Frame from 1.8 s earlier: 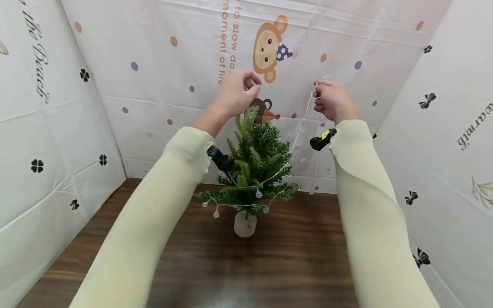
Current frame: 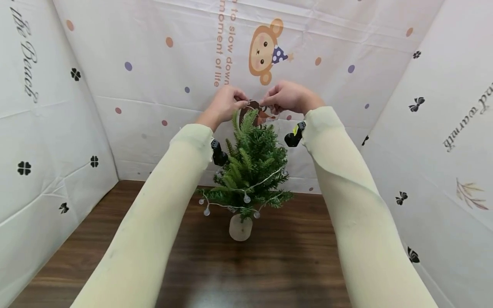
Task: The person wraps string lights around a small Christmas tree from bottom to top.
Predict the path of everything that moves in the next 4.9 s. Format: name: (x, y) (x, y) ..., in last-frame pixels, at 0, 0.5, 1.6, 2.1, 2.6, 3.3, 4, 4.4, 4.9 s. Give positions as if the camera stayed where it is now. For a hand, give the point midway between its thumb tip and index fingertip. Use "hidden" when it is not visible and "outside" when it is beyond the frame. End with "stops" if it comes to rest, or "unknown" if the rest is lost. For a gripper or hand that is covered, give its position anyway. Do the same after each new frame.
left hand: (250, 101) (249, 102) (237, 104) (228, 117) (228, 118) (220, 137) (235, 146) (237, 157) (248, 163)
right hand: (263, 105) (281, 109) (299, 123) (297, 99) (278, 70) (257, 89) (249, 132) (292, 157) (324, 172)

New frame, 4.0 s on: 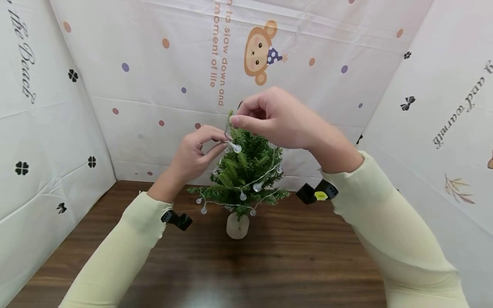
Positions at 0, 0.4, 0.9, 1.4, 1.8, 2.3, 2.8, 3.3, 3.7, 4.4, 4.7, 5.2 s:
left hand: (228, 143) (230, 154) (240, 160) (249, 159) (253, 159) (254, 159) (255, 160) (261, 145) (244, 93) (248, 114) (253, 116) (246, 102)
right hand: (238, 128) (281, 153) (315, 169) (320, 154) (306, 134) (282, 120) (259, 110) (259, 109) (260, 109) (254, 108) (255, 108) (257, 112)

